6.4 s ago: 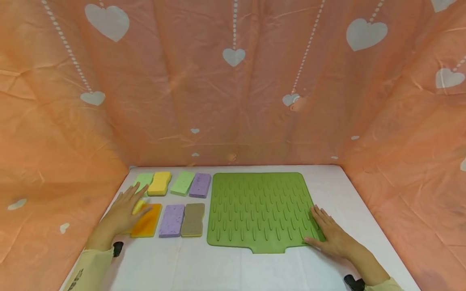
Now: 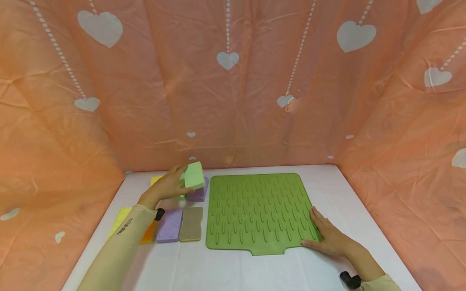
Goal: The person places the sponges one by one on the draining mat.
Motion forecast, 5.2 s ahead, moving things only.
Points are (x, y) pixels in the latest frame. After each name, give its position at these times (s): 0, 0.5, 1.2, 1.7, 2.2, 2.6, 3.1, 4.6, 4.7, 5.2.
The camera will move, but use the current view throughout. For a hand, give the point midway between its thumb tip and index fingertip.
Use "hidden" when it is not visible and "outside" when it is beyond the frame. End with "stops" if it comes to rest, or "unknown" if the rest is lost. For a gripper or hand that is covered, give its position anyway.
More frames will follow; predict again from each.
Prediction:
light green sponge: (194, 175) (214, 176) (242, 180) (256, 182) (268, 184) (275, 184) (279, 185) stops
left hand: (188, 178) (208, 178) (236, 180) (250, 183) (262, 184) (269, 184) (274, 185) (261, 187) (258, 187) (236, 184)

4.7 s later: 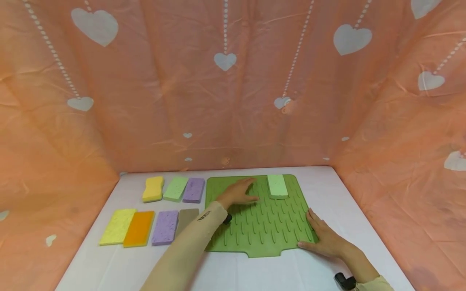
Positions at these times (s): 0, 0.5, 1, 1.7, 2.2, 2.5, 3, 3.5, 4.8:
left hand: (254, 188) (232, 185) (209, 181) (178, 180) (162, 185) (155, 189) (150, 190) (149, 190) (146, 192)

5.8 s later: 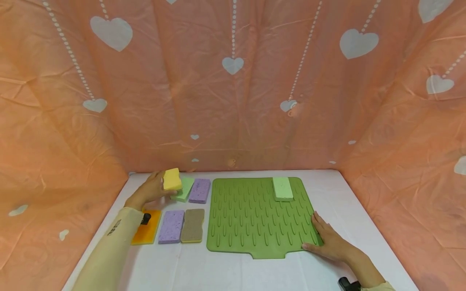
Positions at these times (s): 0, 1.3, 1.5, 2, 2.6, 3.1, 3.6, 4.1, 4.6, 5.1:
yellow contoured sponge: (172, 179) (213, 180) (218, 180) (230, 184) (246, 188) (256, 188) (262, 188) stops
left hand: (169, 181) (209, 180) (214, 181) (227, 183) (243, 187) (252, 187) (259, 188) (259, 188) (255, 188) (248, 191)

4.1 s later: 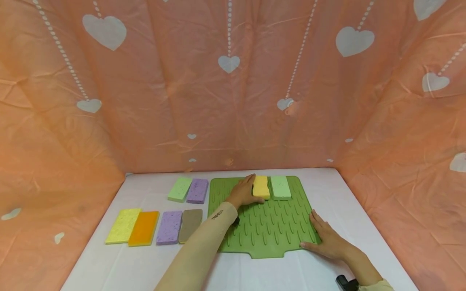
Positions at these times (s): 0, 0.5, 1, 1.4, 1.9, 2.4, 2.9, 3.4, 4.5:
left hand: (257, 187) (253, 187) (246, 191) (228, 193) (203, 199) (176, 205) (146, 215) (125, 224) (118, 227)

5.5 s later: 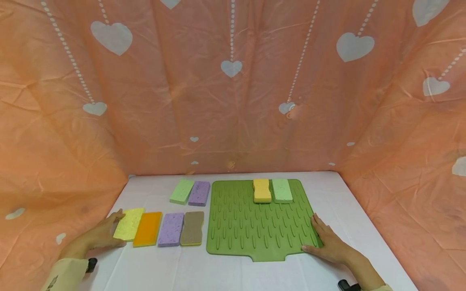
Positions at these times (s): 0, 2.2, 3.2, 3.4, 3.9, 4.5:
flat lemon-yellow sponge: (129, 224) (145, 205) (180, 192) (186, 190) (199, 188) (217, 187)
left hand: (122, 228) (141, 208) (175, 195) (181, 194) (195, 189) (212, 189)

